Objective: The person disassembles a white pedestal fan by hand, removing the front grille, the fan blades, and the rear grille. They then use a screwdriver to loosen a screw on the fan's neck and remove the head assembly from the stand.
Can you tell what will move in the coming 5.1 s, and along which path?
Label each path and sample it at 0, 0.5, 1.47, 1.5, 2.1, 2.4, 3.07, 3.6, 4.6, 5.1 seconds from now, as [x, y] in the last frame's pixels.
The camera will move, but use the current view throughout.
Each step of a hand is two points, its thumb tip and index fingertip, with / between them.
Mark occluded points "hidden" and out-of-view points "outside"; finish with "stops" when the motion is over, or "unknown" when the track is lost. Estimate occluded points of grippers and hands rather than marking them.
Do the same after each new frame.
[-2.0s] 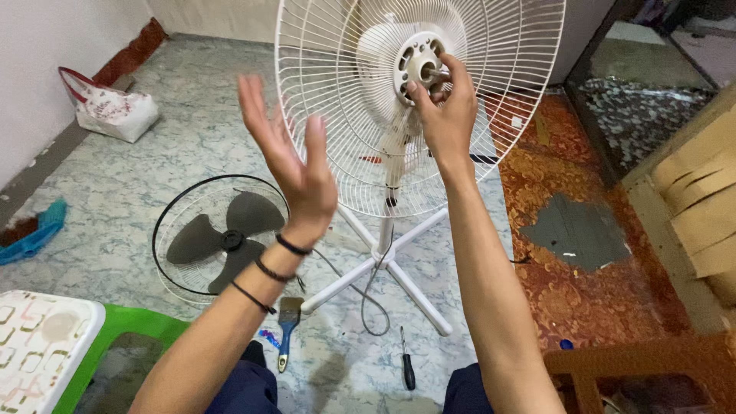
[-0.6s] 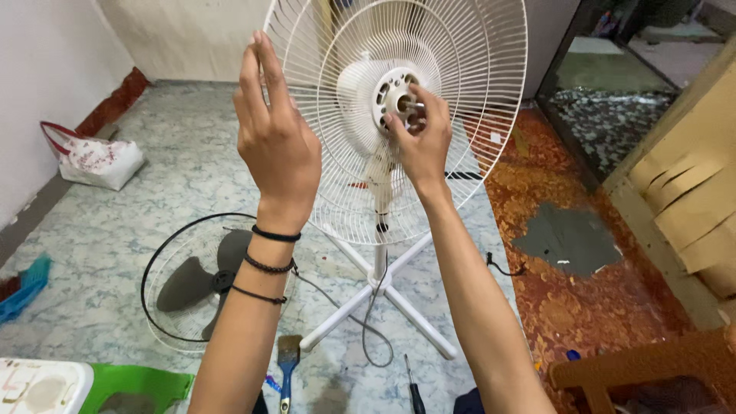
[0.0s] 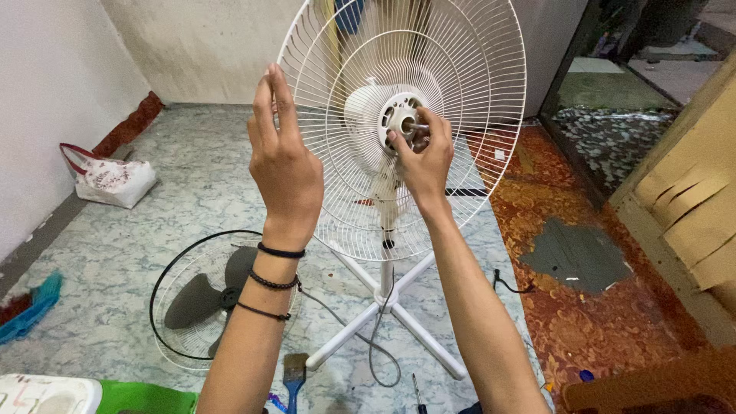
right hand: [390, 135]/[414, 112] [396, 141]/[411, 105] [391, 135]/[418, 112] [392, 134]/[418, 113] [399, 142]/[407, 108] [391, 139]/[419, 115] [388, 140]/[420, 111] [397, 144]/[404, 111] [390, 133]/[418, 117] [410, 139]/[410, 106]

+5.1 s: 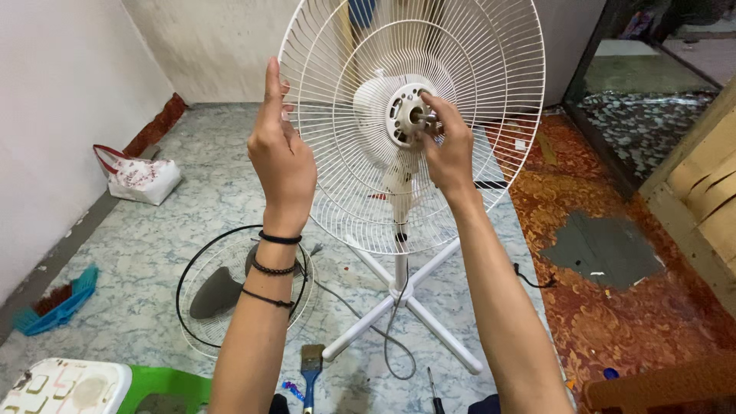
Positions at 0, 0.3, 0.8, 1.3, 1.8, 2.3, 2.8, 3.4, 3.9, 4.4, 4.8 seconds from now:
right hand: [420, 131]/[419, 98] [402, 128]/[435, 98] [412, 134]/[418, 98] [407, 131]/[419, 97] [404, 129]/[422, 94] [401, 129]/[426, 99] [401, 131]/[430, 97] [408, 128]/[433, 92] [412, 137]/[417, 95] [407, 129]/[427, 99] [396, 130]/[425, 101]

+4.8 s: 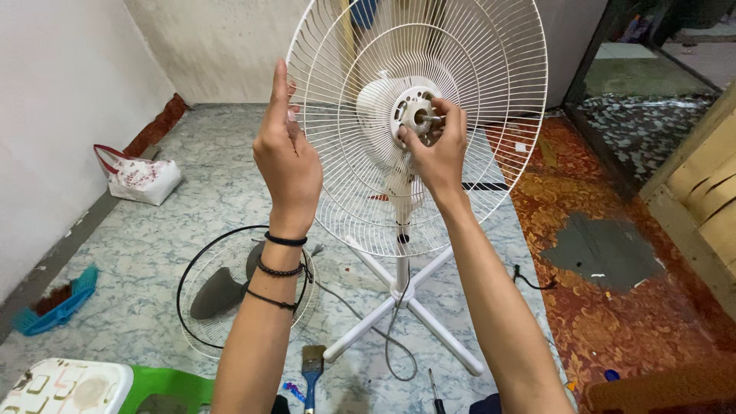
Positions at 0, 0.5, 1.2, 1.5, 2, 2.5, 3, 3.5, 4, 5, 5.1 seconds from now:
right hand: [402, 131]/[431, 102] [401, 129]/[434, 97] [403, 128]/[430, 104] [406, 133]/[438, 93] [406, 133]/[437, 94] [414, 136]/[432, 92] stops

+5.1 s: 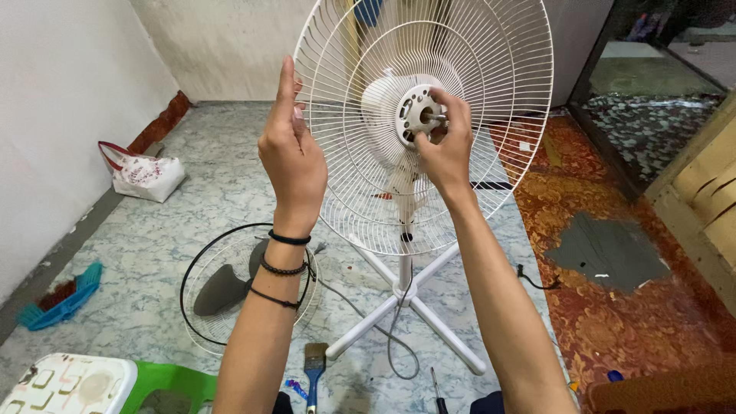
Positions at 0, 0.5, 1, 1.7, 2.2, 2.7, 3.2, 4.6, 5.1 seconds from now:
left hand: [298, 111]/[287, 60] [296, 109]/[286, 61] [294, 116]/[283, 60] [293, 128]/[290, 61] stops

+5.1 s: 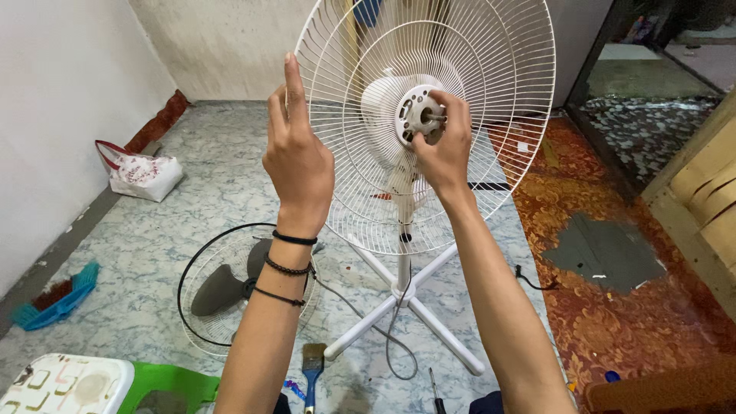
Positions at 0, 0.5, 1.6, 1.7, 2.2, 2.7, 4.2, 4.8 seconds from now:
white plastic grille lock nut: [427, 115] [428, 116] [475, 113] [480, 114] [485, 110] [482, 94] [188, 255] [50, 363]
left hand: [295, 128]/[287, 61] [296, 129]/[288, 61] [299, 119]/[291, 57] [300, 115]/[290, 57] [307, 108]/[282, 52] [340, 92]/[335, 81] [169, 265]/[192, 261] [21, 379]/[43, 375]
right hand: [420, 132]/[432, 93] [414, 128]/[432, 100] [467, 125]/[480, 95] [471, 124]/[485, 95] [476, 123]/[489, 94] [464, 108]/[497, 72] [189, 285]/[166, 243] [139, 363]/[129, 331]

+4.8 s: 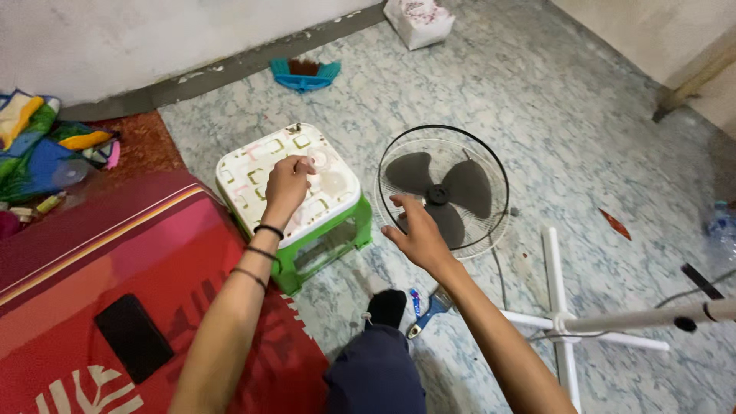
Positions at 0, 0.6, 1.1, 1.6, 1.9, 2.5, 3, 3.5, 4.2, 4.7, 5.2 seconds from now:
left hand: [304, 161]/[311, 166] [310, 158]/[313, 162] [308, 158]/[310, 160] [424, 153]/[404, 171] [733, 219]/[712, 207] outside outside outside outside outside outside
right hand: [383, 231]/[393, 199] [358, 193]/[368, 168] [369, 200]/[380, 174] [471, 207]/[471, 230] [677, 309]/[683, 333] outside outside outside outside outside outside

